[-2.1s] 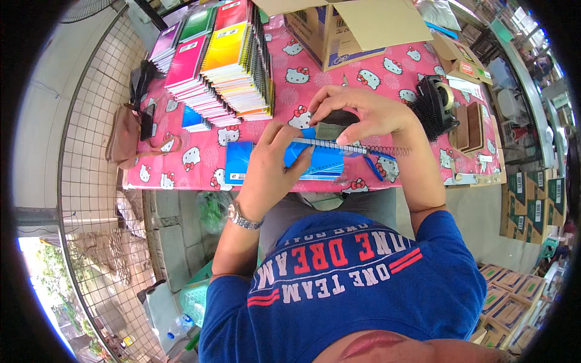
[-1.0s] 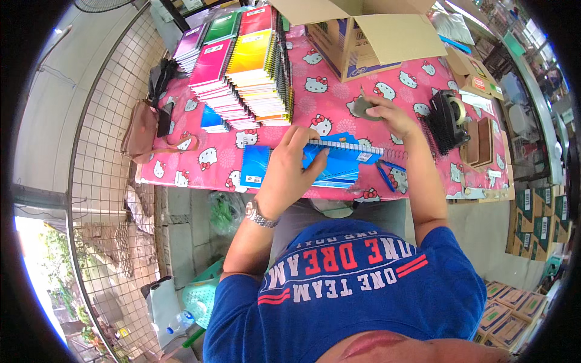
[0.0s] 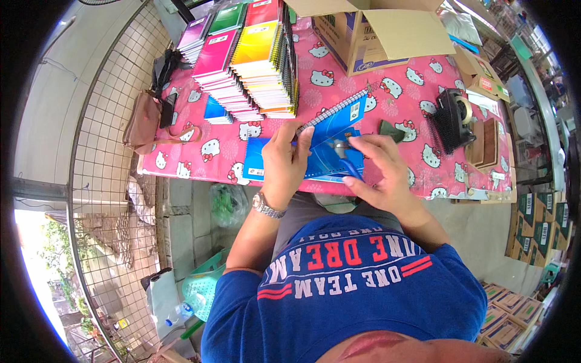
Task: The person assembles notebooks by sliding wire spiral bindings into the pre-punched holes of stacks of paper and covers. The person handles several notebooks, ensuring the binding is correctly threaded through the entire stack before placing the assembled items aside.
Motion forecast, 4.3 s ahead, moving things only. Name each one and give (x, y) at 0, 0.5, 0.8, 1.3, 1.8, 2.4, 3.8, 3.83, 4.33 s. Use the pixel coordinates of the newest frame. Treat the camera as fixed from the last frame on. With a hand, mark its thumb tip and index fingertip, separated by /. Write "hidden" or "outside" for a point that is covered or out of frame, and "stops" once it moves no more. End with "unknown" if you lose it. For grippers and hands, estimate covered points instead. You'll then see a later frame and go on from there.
blue notebook: (329, 123) (331, 122) (331, 123) (332, 120) (266, 116) (257, 159) stops
blue notebook: (325, 159) (325, 159) (325, 159) (325, 159) (325, 159) (325, 159) (333, 131) (332, 131) (342, 132)
blue-handled pliers: (348, 159) (329, 155) (332, 156) (327, 152) (369, 139) (384, 169) stops
black wire spiral: (334, 110) (336, 111) (336, 113) (336, 109) (250, 112) (271, 160) hidden hidden hidden
left hand: (310, 133)/(303, 123) (299, 139)/(304, 124) (307, 135)/(305, 121) (304, 138)/(304, 122) (246, 139)/(242, 134) (246, 172)/(238, 167) (348, 137)/(342, 129) (348, 138)/(343, 129) (360, 151)/(364, 138)
right hand: (351, 175)/(357, 137) (334, 177)/(335, 137) (337, 177)/(340, 136) (332, 175)/(334, 135) (366, 157)/(372, 127) (433, 141)/(440, 135) (387, 139)/(377, 127) (387, 142)/(378, 129) (386, 158)/(381, 133)

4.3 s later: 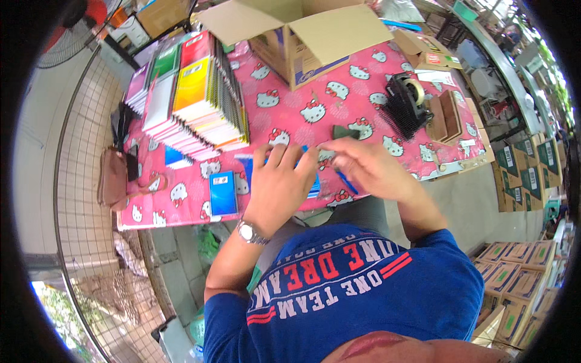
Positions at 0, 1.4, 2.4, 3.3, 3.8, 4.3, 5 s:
blue notebook: (277, 159) (285, 170) (292, 170) (289, 167) (286, 150) (285, 148) (239, 147)
blue-handled pliers: (345, 178) (345, 178) (345, 178) (345, 178) (338, 170) (301, 177) (305, 169)
dark green rubber pad: (345, 133) (335, 154) (306, 145) (298, 142) (334, 143) stops
black wire spiral: (338, 151) (349, 172) (318, 169) (301, 159) (291, 137) (286, 138) (239, 137)
left hand: (311, 166)/(310, 153) (301, 177)/(286, 162) (294, 173)/(275, 158) (280, 167)/(265, 155) (264, 159)/(257, 150) (269, 163)/(262, 151) (225, 170)/(213, 155)
right hand: (337, 166)/(326, 143) (357, 162)/(320, 151) (326, 160)/(292, 150) (310, 152)/(288, 144) (339, 177)/(341, 154) (315, 198)/(308, 161) (314, 187)/(305, 151)

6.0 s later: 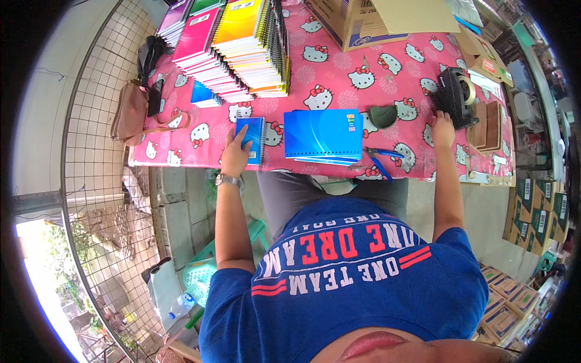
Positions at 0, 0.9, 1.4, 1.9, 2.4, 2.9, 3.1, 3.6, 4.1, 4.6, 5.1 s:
blue notebook: (323, 133) (318, 131) (313, 122) (316, 120) (322, 116) (340, 116) (339, 107) (343, 112) (327, 132) (328, 127) (329, 108)
dark green rubber pad: (382, 116) (382, 116) (382, 116) (381, 117) (381, 117) (379, 119) (375, 120) (390, 120) (380, 114) (356, 113) (380, 118)
black wire spiral: hidden (408, 112) (389, 134) (389, 136) (401, 136) (380, 140) (376, 137) (386, 137) (354, 128) (345, 123) (332, 93)
left hand: (250, 143)/(245, 124) (332, 160)/(337, 151) (337, 132)/(341, 120) (354, 135)/(358, 122) (358, 137)/(362, 125) (355, 138)/(347, 118) (360, 140)/(348, 117) (359, 139)/(344, 113) (322, 126)/(308, 106) (320, 126)/(304, 105) (296, 116)/(292, 107)
right hand: (433, 116)/(438, 110) (399, 114)/(395, 95) (379, 137)/(368, 121) (379, 140)/(375, 111) (380, 101)/(390, 92) (394, 145)/(365, 108) (403, 145)/(367, 120) (418, 139)/(374, 113) (396, 130)/(351, 105) (393, 129)/(350, 108) (371, 156)/(380, 132)

